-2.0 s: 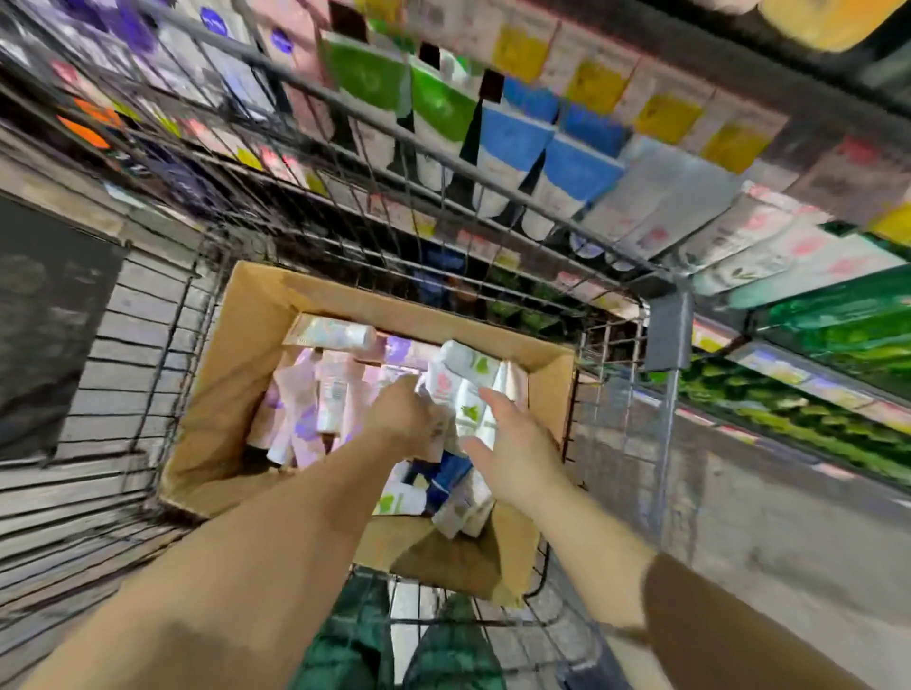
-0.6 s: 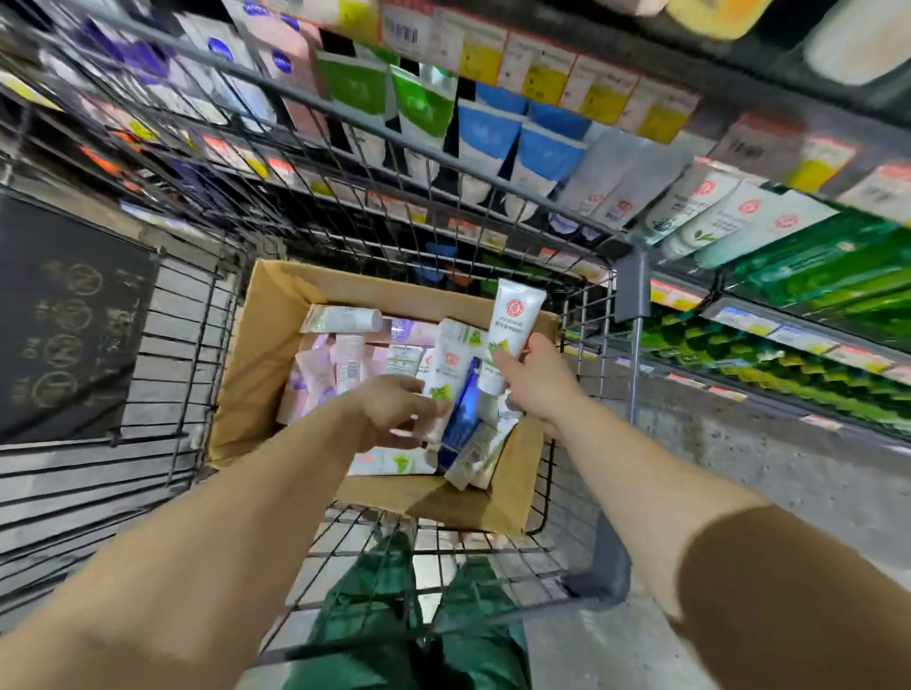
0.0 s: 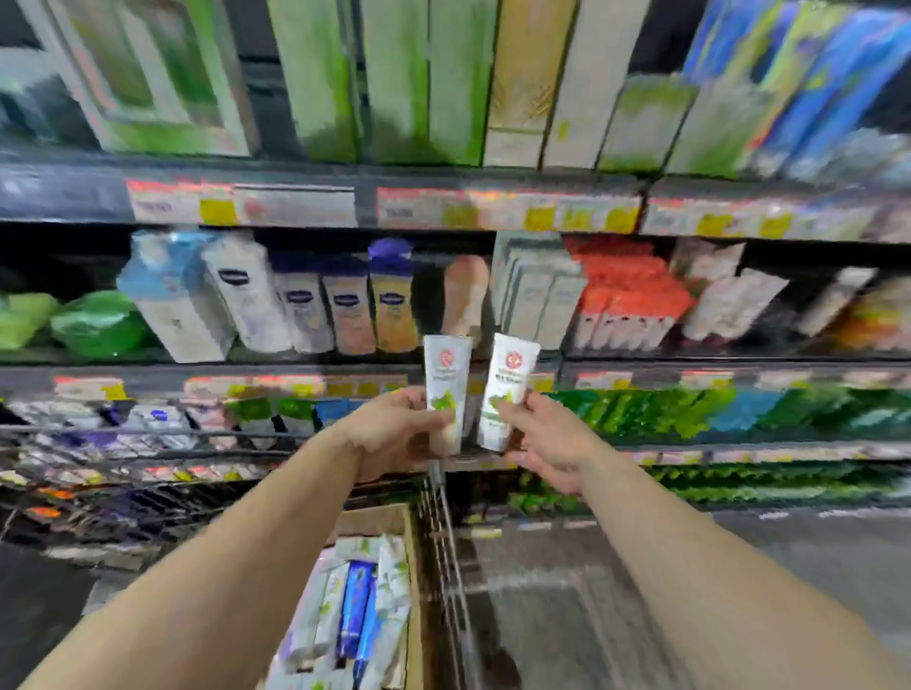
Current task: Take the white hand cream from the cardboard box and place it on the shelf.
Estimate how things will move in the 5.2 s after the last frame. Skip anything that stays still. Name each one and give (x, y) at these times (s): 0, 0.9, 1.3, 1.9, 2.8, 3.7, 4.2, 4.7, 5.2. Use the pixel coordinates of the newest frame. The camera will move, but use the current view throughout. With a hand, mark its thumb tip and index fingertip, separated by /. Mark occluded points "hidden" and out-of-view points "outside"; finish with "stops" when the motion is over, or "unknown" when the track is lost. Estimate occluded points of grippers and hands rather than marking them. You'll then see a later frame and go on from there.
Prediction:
white hand cream tube: (505, 391) outside outside outside outside outside stops
white hand cream tube: (446, 393) outside outside outside outside outside outside outside outside
left hand: (462, 426)/(464, 412) outside outside outside outside outside outside outside outside
right hand: (494, 404)/(487, 400) outside outside outside outside outside outside outside outside

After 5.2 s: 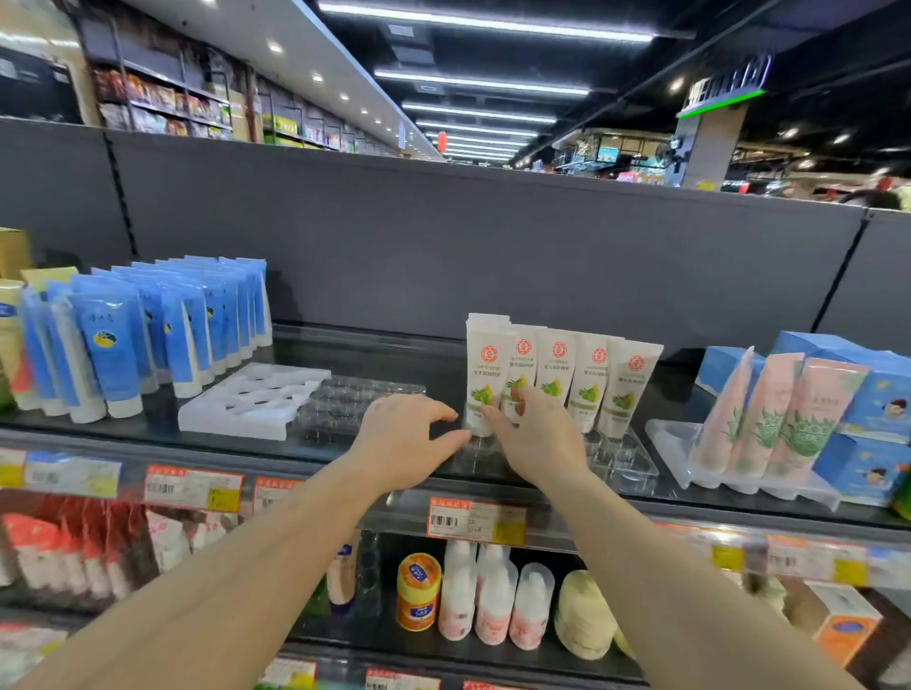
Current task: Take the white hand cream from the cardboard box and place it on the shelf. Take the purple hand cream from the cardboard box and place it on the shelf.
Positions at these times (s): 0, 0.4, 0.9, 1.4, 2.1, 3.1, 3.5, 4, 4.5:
left hand: (470, 425)/(460, 410) (409, 446)/(392, 397) outside outside outside outside outside outside outside
right hand: (485, 403)/(505, 397) (435, 438)/(469, 418) outside outside outside outside outside outside outside

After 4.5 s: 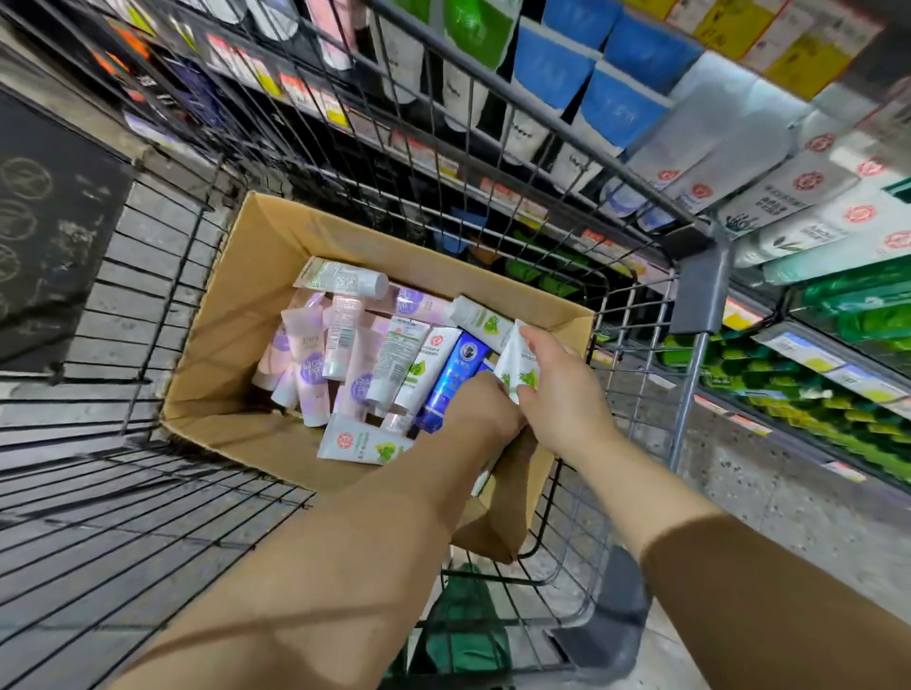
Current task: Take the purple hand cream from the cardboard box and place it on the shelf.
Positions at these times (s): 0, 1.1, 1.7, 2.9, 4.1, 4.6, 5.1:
white hand cream tube: (520, 363) (542, 317) (551, 322) hidden hidden hidden hidden
white hand cream tube: hidden (504, 384) (476, 393) hidden hidden hidden hidden
left hand: (519, 402)/(506, 405) (495, 401)/(472, 382) (472, 423)/(458, 423) unknown
right hand: (525, 383)/(523, 323) (517, 333)/(535, 321) (528, 331)/(536, 318) unknown

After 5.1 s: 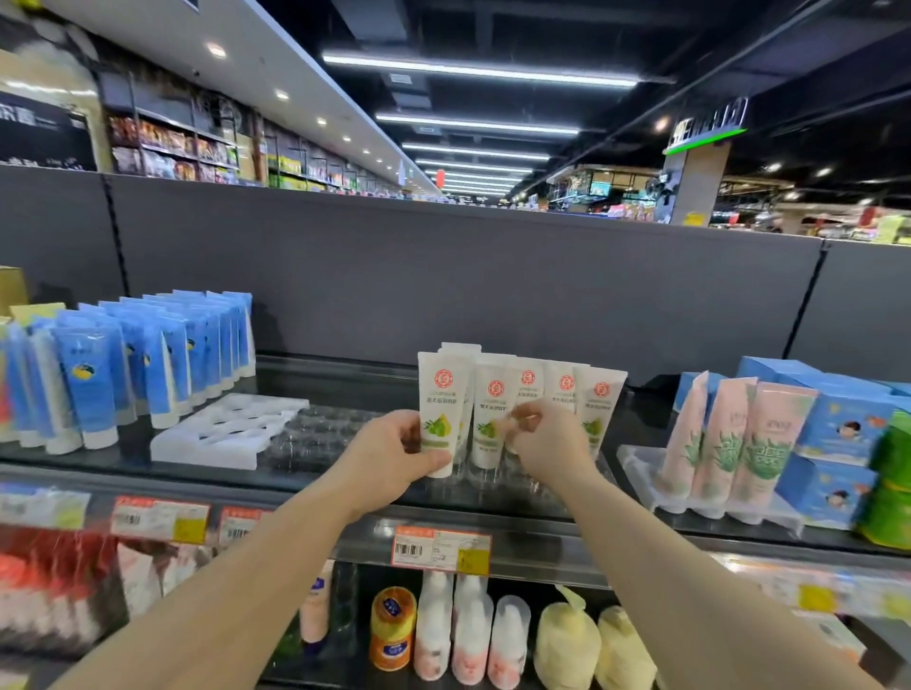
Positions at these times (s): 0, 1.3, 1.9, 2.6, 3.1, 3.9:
white hand cream tube: (441, 413) (540, 413) (535, 416) (496, 443) hidden hidden
left hand: (448, 453)/(449, 426) (465, 471)/(460, 473) (470, 477)/(459, 464) (223, 546)/(226, 487) outside outside
right hand: (500, 418)/(510, 411) (523, 436)/(532, 430) (522, 442)/(529, 438) (324, 509)/(348, 493) outside outside

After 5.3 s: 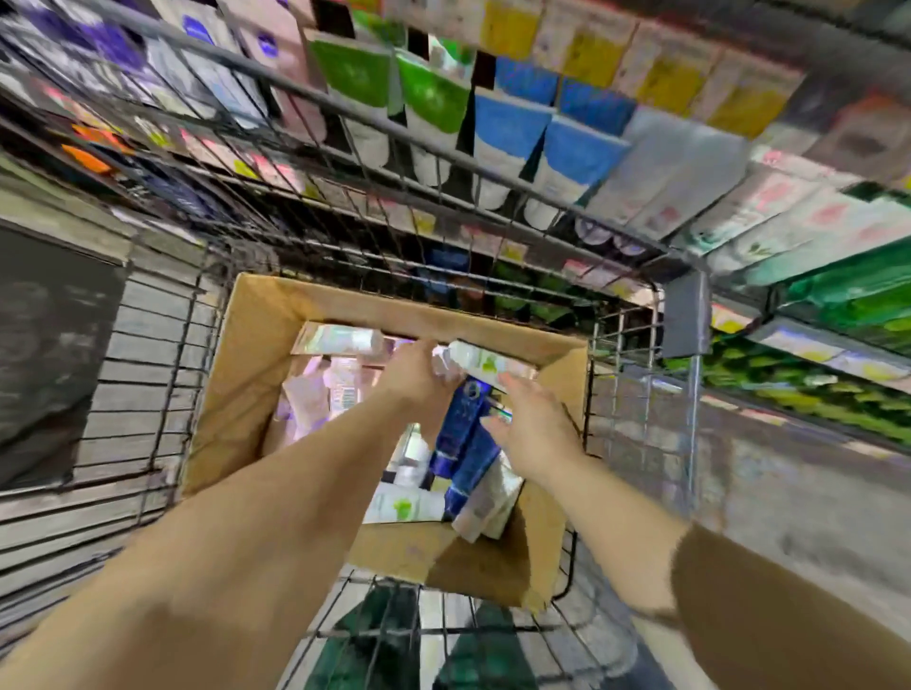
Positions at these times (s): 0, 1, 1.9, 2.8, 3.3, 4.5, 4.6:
white hand cream tube: (491, 364) (512, 385) (496, 411) outside hidden hidden hidden
white hand cream tube: hidden (404, 403) (391, 436) hidden hidden hidden hidden
left hand: (457, 369)/(437, 350) (405, 432)/(396, 425) (423, 471)/(420, 450) outside unknown
right hand: (485, 411)/(499, 367) (477, 408)/(490, 408) (469, 439)/(480, 429) outside unknown

